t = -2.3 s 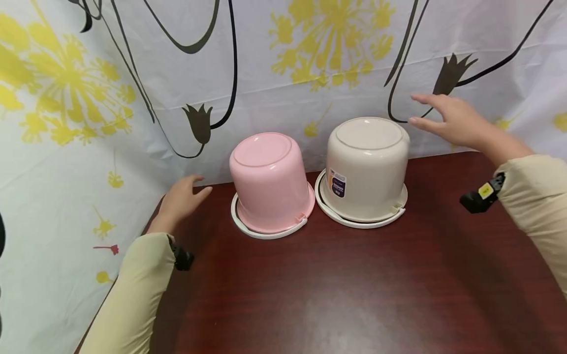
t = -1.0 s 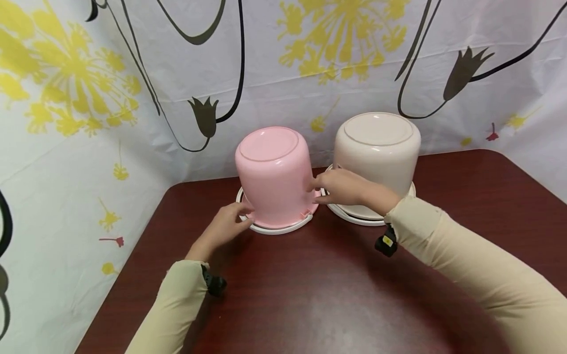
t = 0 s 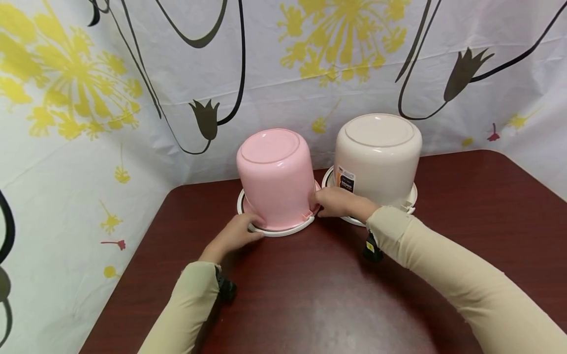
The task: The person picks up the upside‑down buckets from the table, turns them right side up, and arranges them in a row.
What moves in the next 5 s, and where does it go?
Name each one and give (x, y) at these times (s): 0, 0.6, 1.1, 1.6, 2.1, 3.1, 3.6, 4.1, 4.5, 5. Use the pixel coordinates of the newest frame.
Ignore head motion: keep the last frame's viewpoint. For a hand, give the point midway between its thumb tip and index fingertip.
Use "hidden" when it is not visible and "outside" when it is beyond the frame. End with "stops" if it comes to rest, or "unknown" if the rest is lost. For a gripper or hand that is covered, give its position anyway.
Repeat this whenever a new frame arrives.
pink plastic bucket: (276, 182) (276, 181) (276, 182) (276, 180) (276, 178) (272, 170) (270, 160) (270, 150) (268, 145) (266, 150)
left hand: (270, 230) (271, 232) (271, 232) (270, 230) (270, 229) (265, 221) (263, 212) (265, 204) (264, 198) (262, 189)
right hand: (325, 215) (325, 214) (322, 215) (321, 213) (320, 211) (321, 200) (323, 188) (323, 173) (324, 163) (322, 149)

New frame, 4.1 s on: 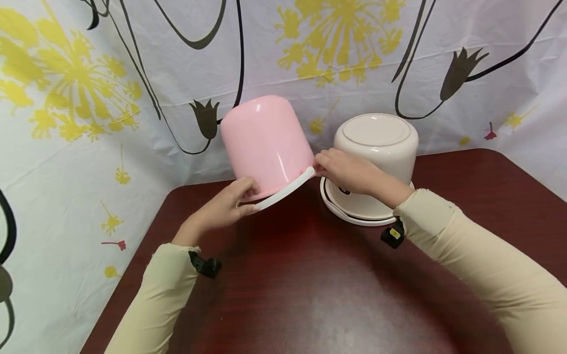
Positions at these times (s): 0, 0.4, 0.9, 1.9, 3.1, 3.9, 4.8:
pink plastic bucket: (268, 150) (266, 146) (265, 151) (263, 172) (245, 165) (251, 179) (252, 184)
left hand: (263, 204) (263, 198) (260, 189) (228, 165) (192, 155) (198, 161) (200, 169)
right hand: (321, 173) (322, 163) (319, 149) (293, 125) (301, 135) (296, 135) (297, 142)

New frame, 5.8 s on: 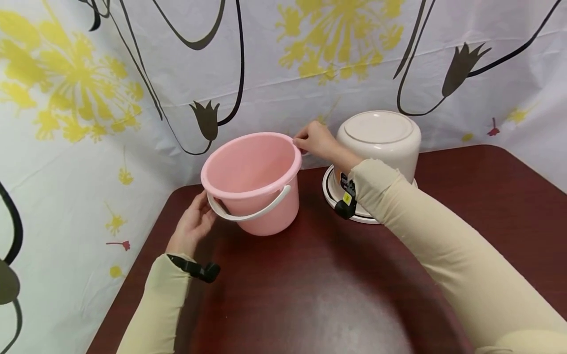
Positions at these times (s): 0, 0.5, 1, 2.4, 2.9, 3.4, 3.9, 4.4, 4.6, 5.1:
left hand: (214, 189) (219, 194) (216, 196) (321, 242) (357, 220) (360, 209) (365, 218) (363, 217) (367, 215) (373, 207)
right hand: (299, 141) (298, 141) (299, 139) (391, 175) (417, 181) (422, 188) (425, 191) (422, 192) (423, 191) (428, 186)

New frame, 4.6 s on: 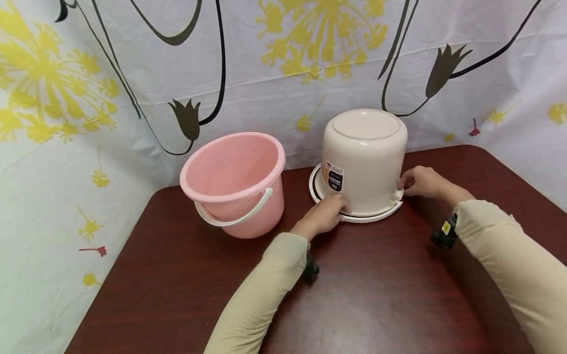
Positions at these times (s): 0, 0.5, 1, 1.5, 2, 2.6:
beige plastic bucket: (362, 165) (365, 160) (364, 153) (370, 145) (369, 146) (375, 157)
left hand: (352, 215) (358, 208) (362, 200) (373, 192) (373, 175) (357, 161)
right hand: (406, 191) (411, 186) (416, 179) (433, 159) (437, 131) (426, 106)

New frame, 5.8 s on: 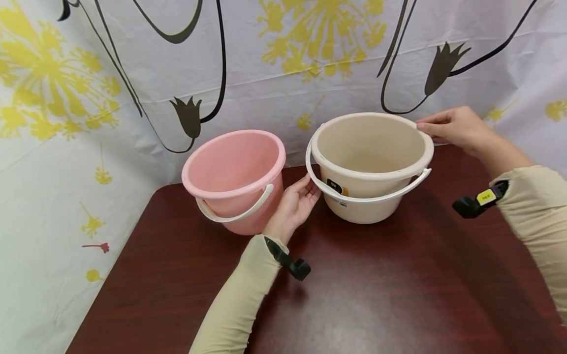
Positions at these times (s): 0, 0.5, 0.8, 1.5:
left hand: (316, 175) (320, 179) (320, 180) (313, 187)
right hand: (420, 126) (419, 127) (419, 127) (435, 121)

